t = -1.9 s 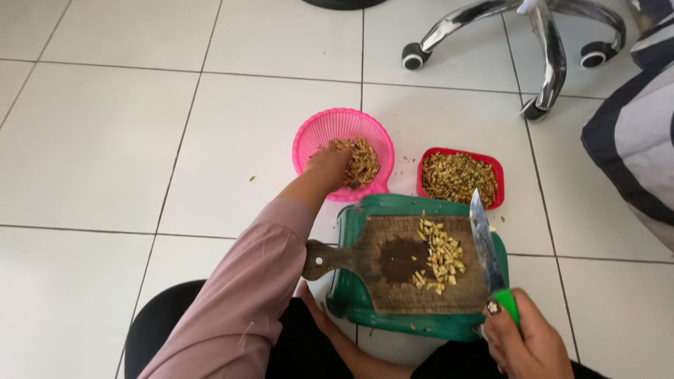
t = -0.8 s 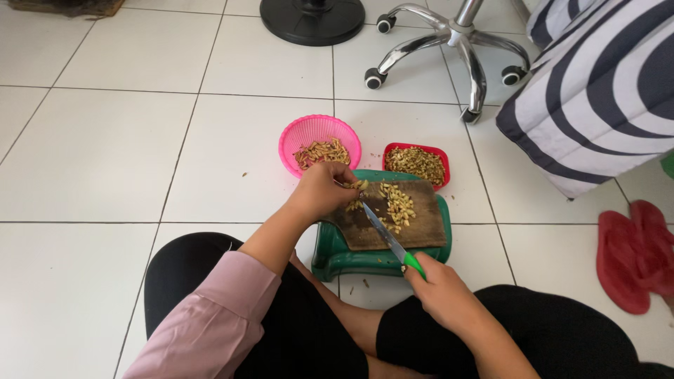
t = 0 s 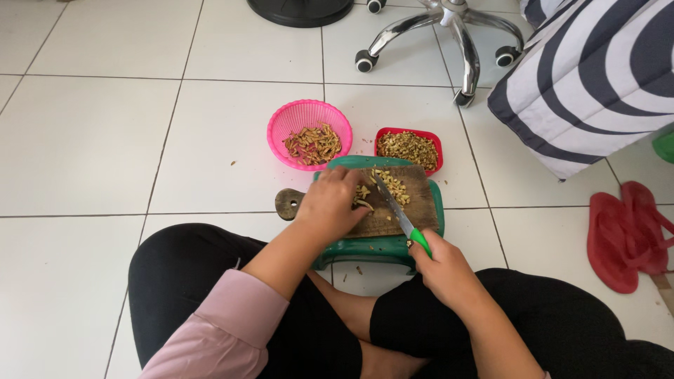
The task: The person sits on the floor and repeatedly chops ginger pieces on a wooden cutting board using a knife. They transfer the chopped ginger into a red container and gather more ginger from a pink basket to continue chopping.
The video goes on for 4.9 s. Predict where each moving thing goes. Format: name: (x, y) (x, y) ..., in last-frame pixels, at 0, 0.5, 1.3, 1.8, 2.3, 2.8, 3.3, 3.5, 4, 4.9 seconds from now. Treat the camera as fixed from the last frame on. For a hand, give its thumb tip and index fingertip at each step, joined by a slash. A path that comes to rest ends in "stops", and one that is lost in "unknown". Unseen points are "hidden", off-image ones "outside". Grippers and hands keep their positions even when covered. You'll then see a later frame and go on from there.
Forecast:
green-handled knife: (406, 225) (403, 224) (402, 225) (389, 232) (389, 230) (392, 227) (401, 215) (393, 229) (392, 225) (395, 213)
left hand: (363, 211)/(358, 185) (363, 202)/(371, 195) (364, 214)/(357, 184) (362, 201)/(363, 203) (364, 202)/(362, 202) (361, 199)/(360, 201) (361, 203)/(353, 176) (358, 212)/(354, 183) (360, 206)/(356, 200) (360, 200)/(358, 192)
right hand: (411, 246)/(415, 254) (408, 246)/(412, 254) (406, 248)/(416, 251) (390, 252)/(402, 258) (391, 250)/(405, 253) (396, 247)/(407, 248) (411, 236)/(412, 247) (396, 245)/(406, 247) (393, 243)/(393, 255) (402, 232)/(412, 235)

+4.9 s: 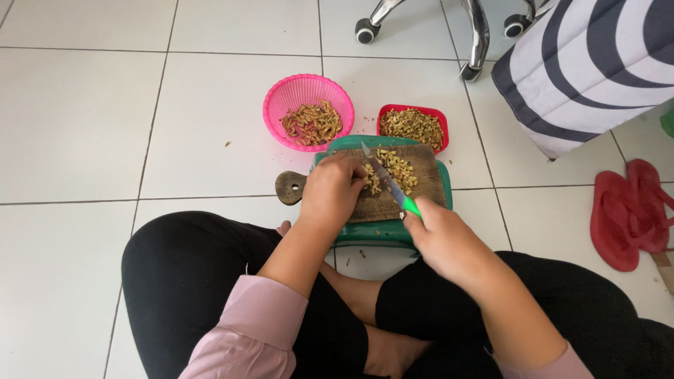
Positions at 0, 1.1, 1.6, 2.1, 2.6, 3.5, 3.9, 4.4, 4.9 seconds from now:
green-handled knife: (399, 197) (411, 202) (398, 212) (399, 200) (384, 208) (396, 211) (385, 201) (396, 211) (378, 211)
handful of ginger strips: (371, 180) (373, 178) (369, 182) (370, 180) (367, 185) (366, 182) (364, 186) (358, 189) (363, 185)
left hand: (362, 183)/(360, 175) (358, 166)/(358, 163) (365, 193)/(361, 184) (363, 186)/(360, 182) (362, 188)/(360, 185) (359, 189)/(350, 178) (357, 189)/(353, 186) (354, 197)/(354, 178) (355, 191)/(352, 192)
right hand: (407, 217)/(416, 219) (419, 227)/(421, 235) (405, 233)/(420, 234) (403, 218)/(412, 221) (388, 222)/(393, 228) (403, 227)/(414, 231) (390, 218)/(392, 229) (401, 231)/(409, 242) (380, 231)/(393, 234)

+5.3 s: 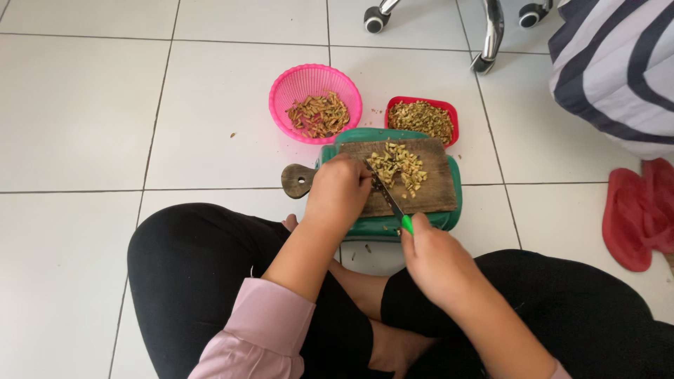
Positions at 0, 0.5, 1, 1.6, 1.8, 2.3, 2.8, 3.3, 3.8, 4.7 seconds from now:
green-handled knife: (398, 213) (407, 203) (398, 194) (403, 193) (416, 199) (409, 201) (391, 200) (390, 211) (394, 213) (395, 197)
left hand: (366, 178)/(365, 176) (365, 180)/(366, 176) (362, 180)/(361, 180) (362, 185)/(366, 178) (364, 184)/(373, 176) (364, 183)/(363, 167) (362, 177)/(358, 164) (356, 176)/(355, 165) (358, 177)/(355, 164) (342, 148)/(346, 126)
right hand: (404, 233)/(417, 235) (411, 220)/(422, 222) (406, 215)/(417, 220) (407, 210)/(413, 225) (426, 217)/(430, 234) (415, 225)/(422, 235) (393, 208)/(400, 210) (392, 231)/(406, 235) (399, 231)/(413, 234) (398, 216)/(412, 217)

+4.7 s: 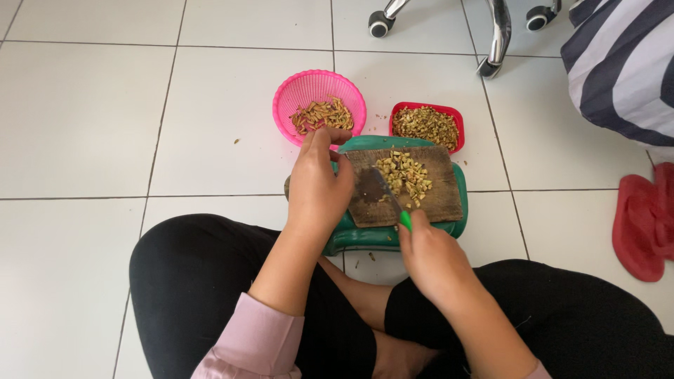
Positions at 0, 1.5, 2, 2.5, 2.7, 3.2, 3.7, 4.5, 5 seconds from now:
green-handled knife: (396, 206) (475, 152) (471, 128) (467, 140) (455, 149) (451, 142) (502, 116) (440, 182) (444, 192)
wooden cutting board: (396, 186) (433, 144) (431, 145) (429, 173) (419, 210) (410, 201) (411, 207) (415, 200) (415, 200)
pile of chopped ginger: (404, 176) (443, 122) hidden hidden hidden hidden hidden hidden hidden
left hand: (340, 157)/(345, 135) (368, 132)/(367, 132) (367, 137)/(370, 134) (352, 159)/(361, 154) (345, 196)/(361, 174) (340, 188)/(358, 164) (354, 182)/(359, 143) (317, 128)/(323, 109) (337, 146)/(347, 130)
right hand: (399, 227)/(413, 228) (496, 166)/(490, 156) (489, 135)/(479, 130) (479, 150)/(474, 143) (467, 157)/(460, 148) (464, 148)/(458, 141) (511, 136)/(515, 119) (452, 207)/(452, 196) (454, 211)/(454, 201)

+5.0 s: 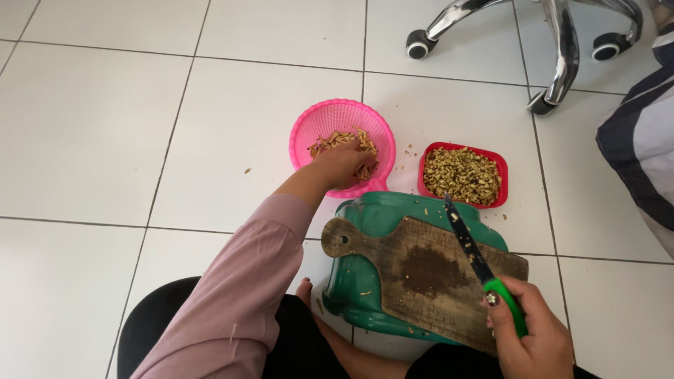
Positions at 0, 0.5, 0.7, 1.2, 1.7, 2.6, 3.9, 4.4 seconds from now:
green-handled knife: (482, 272) (487, 278) (495, 282) (516, 284) (474, 236) (484, 287) stops
wooden cutting board: (442, 280) (442, 280) (442, 280) (449, 286) (422, 267) (446, 317) stops
handful of ginger strips: (361, 163) (354, 149) (356, 142) (432, 246) (412, 262) (407, 264) (425, 262) (431, 245)
left hand: (359, 183)/(372, 166) (353, 157)/(359, 149) (357, 156)/(359, 148) (429, 257)/(437, 247) (408, 271)/(431, 256) (403, 221)/(413, 202) (421, 261)/(417, 252) (421, 253)/(436, 239)
right hand: (493, 301)/(494, 284) (496, 306)/(499, 289) (508, 314)/(511, 295) (522, 311)/(530, 294) (483, 257)/(488, 241) (490, 320)/(489, 279) stops

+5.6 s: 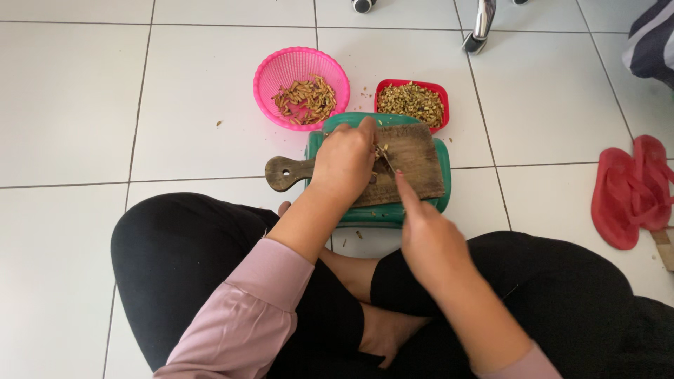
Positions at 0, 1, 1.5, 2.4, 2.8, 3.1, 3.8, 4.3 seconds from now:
green-handled knife: (392, 168) (385, 171) (414, 187) (411, 184) (413, 185) (420, 184) (391, 182) (386, 176)
handful of ginger strips: (379, 153) (378, 152) (366, 162) (373, 157) (380, 155) (386, 158) (377, 156) (378, 154)
left hand: (367, 147)/(368, 136) (362, 147)/(362, 138) (368, 180)/(355, 153) (371, 171)/(362, 149) (379, 170)/(371, 135) (379, 170)/(380, 146) (365, 164)/(362, 162) (361, 164)/(360, 164)
right hand: (408, 216)/(400, 173) (399, 215)/(393, 174) (422, 208)/(414, 170) (419, 207)/(409, 170) (422, 207)/(409, 166) (428, 207)/(420, 167) (404, 210)/(394, 170) (400, 211)/(390, 170)

